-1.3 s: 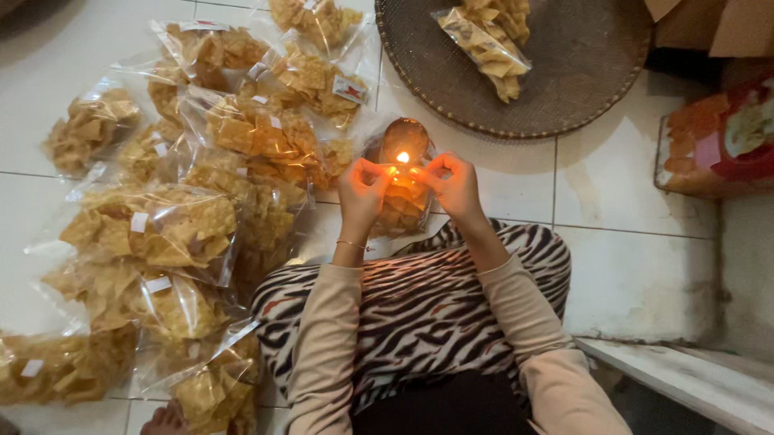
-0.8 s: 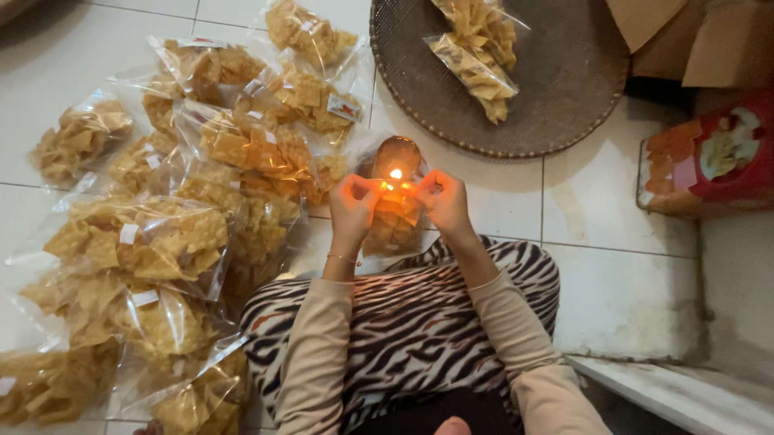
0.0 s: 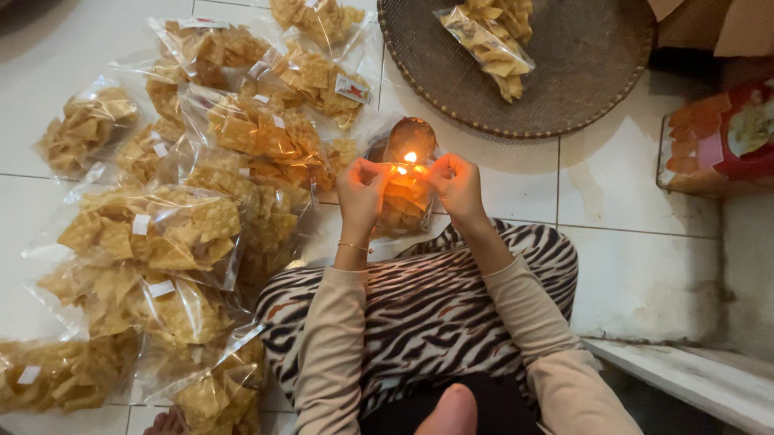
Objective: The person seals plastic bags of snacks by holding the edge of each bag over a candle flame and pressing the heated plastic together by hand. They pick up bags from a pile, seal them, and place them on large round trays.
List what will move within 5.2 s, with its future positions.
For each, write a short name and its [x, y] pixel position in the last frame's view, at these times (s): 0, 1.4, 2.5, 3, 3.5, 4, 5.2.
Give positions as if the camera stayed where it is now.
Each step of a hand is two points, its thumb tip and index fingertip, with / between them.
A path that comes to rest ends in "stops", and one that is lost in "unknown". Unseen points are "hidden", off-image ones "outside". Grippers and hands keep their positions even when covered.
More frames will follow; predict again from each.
clear plastic bag of yellow chips: [404, 201] [398, 195] [391, 198] [386, 198] [382, 196] [377, 194] [379, 201]
left hand: [387, 168]/[383, 173] [378, 169]/[373, 173] [369, 170]/[363, 175] [365, 169]/[357, 176] [359, 170]/[353, 176] [358, 171]/[349, 179] [355, 184]/[349, 190]
right hand: [420, 171]/[430, 176] [418, 170]/[434, 178] [422, 175]/[430, 178] [422, 175]/[427, 179] [419, 175]/[425, 176] [416, 174]/[419, 178] [433, 198]/[429, 190]

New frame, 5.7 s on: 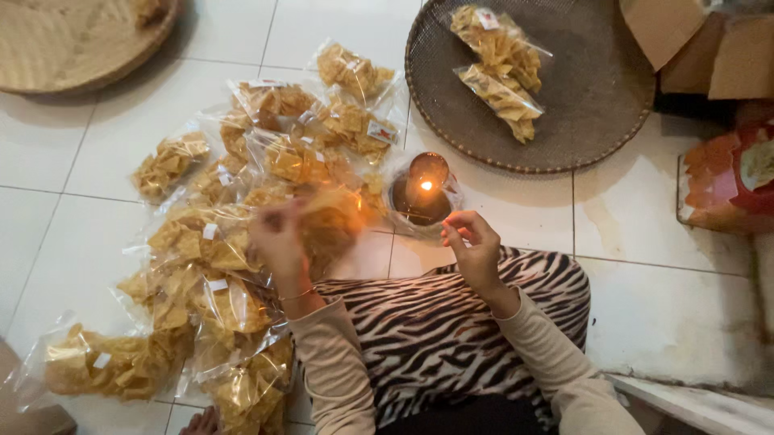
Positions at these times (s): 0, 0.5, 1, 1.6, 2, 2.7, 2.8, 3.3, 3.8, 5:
clear plastic bag of yellow chips: [327, 224] [186, 163] [223, 161] stops
clear plastic bag of yellow chips with white sticker: [501, 99] [501, 99] [501, 99] [501, 99] [501, 99] [524, 96] [524, 114] [528, 268] [476, 333] [469, 353]
left hand: [292, 200]/[286, 202] [200, 222]/[201, 226] [309, 193]/[304, 183] [311, 196]/[309, 185] [308, 196]/[306, 185] [322, 190]/[326, 183] [359, 198]/[367, 200] [504, 316]/[492, 221] [466, 335]/[483, 264] [485, 357]/[475, 283]
right hand: [445, 225]/[447, 222] [468, 205]/[467, 199] [535, 161]/[534, 155] [508, 143]/[532, 131] [508, 137]/[504, 134] [572, 102]/[578, 105] [585, 107]/[589, 109] [538, 292]/[551, 290] [527, 310]/[523, 287] [482, 321]/[466, 305]

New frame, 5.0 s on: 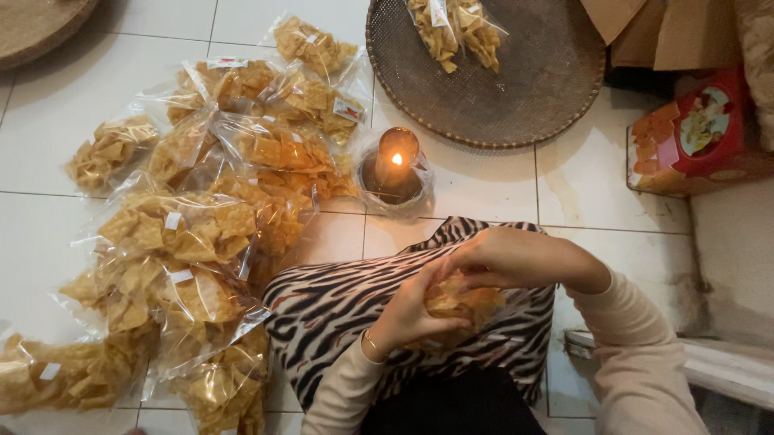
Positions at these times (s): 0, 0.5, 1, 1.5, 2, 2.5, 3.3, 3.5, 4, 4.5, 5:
clear plastic bag of yellow chips with white sticker: [457, 308] [459, 299] [452, 307] [454, 308] [449, 321] [439, 332] [442, 366] [437, 361] [439, 358] [437, 352] [433, 361]
left hand: [468, 327]/[453, 255] [472, 326]/[457, 254] [471, 326]/[457, 255] [471, 326]/[457, 254] [476, 325]/[463, 261] [447, 307]/[442, 290] [435, 322]/[439, 322] [423, 312]/[423, 318] [415, 312]/[428, 317] [391, 321]/[400, 327] [424, 337]/[410, 331]
right hand: [463, 290]/[447, 277] [471, 281]/[464, 261] [485, 273]/[487, 254] [483, 279]/[481, 258] [468, 297]/[454, 279] [486, 280]/[484, 266] [450, 330]/[461, 325] [450, 308]/[455, 307] [451, 304]/[463, 309] [475, 294]/[477, 311] [449, 303]/[464, 319]

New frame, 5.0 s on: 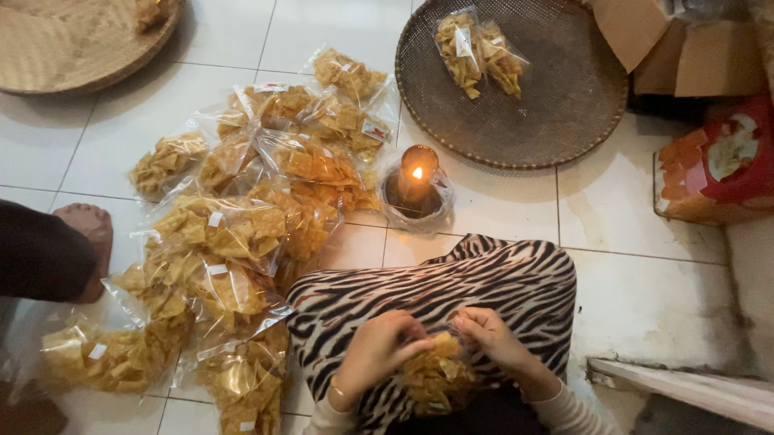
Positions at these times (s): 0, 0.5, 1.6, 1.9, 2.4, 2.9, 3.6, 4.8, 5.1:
clear plastic bag of yellow chips with white sticker: [438, 372] [433, 378] [431, 374] [424, 324] [415, 263] [406, 259] [405, 254] [415, 254] [418, 256]
left hand: [429, 347]/[416, 341] [436, 355]/[407, 357] [407, 337]/[400, 335] [404, 271]/[396, 270] [416, 204]/[421, 204] [397, 199]/[395, 201] [395, 194]/[390, 197] [404, 192]/[395, 194] [407, 191]/[398, 196]
right hand: [458, 318]/[472, 335] [467, 323]/[476, 343] [426, 334]/[433, 327] [429, 274]/[436, 273] [432, 194]/[434, 197] [425, 197]/[421, 203] [423, 191]/[421, 196] [443, 201]/[448, 207] [448, 203]/[451, 208]

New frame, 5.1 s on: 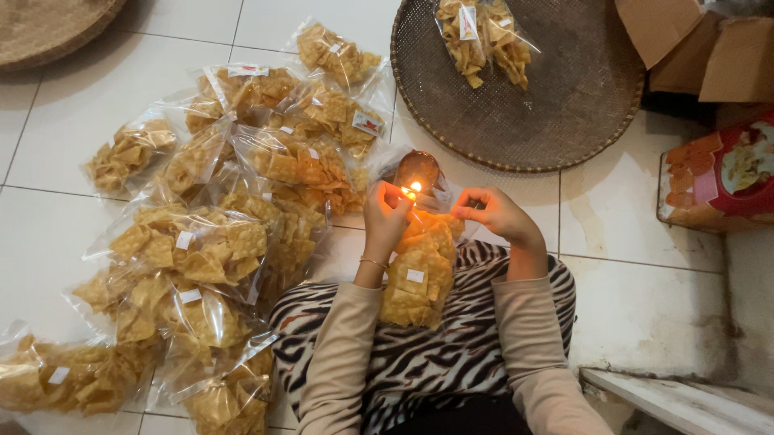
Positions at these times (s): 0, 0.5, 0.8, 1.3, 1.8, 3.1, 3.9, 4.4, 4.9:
clear plastic bag of yellow chips with white sticker: [420, 269] [423, 273] [426, 275] [422, 279] [416, 274] [404, 266] [400, 265] [396, 265] [391, 268]
left hand: [410, 196]/[400, 201] [412, 202]/[402, 203] [415, 205]/[404, 206] [399, 206]/[393, 208] [403, 205]/[399, 209] [384, 195]/[380, 197] [377, 194]/[371, 198] [372, 195]/[366, 199] [366, 195]/[358, 201]
right hand: [456, 212]/[459, 217] [463, 219]/[465, 222] [467, 222]/[469, 225] [448, 214]/[434, 204] [431, 208]/[428, 208] [426, 198]/[434, 205] [426, 196]/[431, 202] [424, 197]/[428, 202] [421, 201]/[426, 200]

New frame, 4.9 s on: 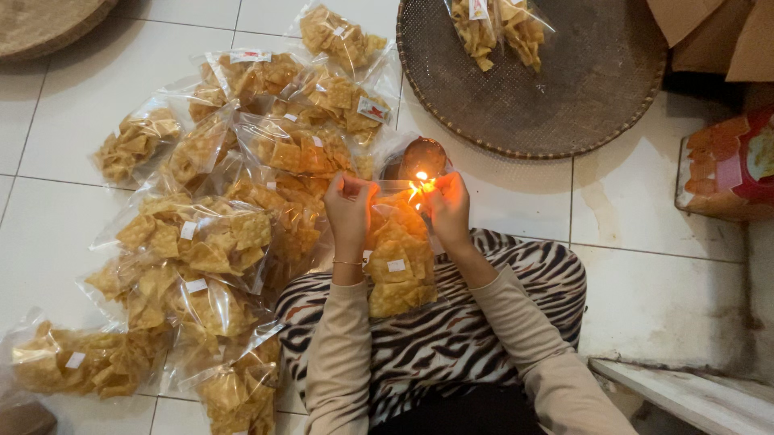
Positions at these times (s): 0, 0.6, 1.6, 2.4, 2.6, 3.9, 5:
clear plastic bag of yellow chips with white sticker: [399, 256] [398, 257] [412, 265] [272, 193] [201, 160] [210, 156] [210, 156]
left hand: [372, 182]/[365, 189] [373, 185]/[364, 190] [389, 195]/[383, 196] [245, 191]/[235, 175] [203, 156]/[134, 190] [292, 163]/[287, 151] [314, 146]/[311, 133]
right hand: [430, 188]/[435, 187] [425, 185]/[435, 187] [460, 193]/[460, 185] [486, 201]/[485, 195] [484, 202]/[479, 196] [495, 145]/[504, 134] [483, 92]/[488, 65]

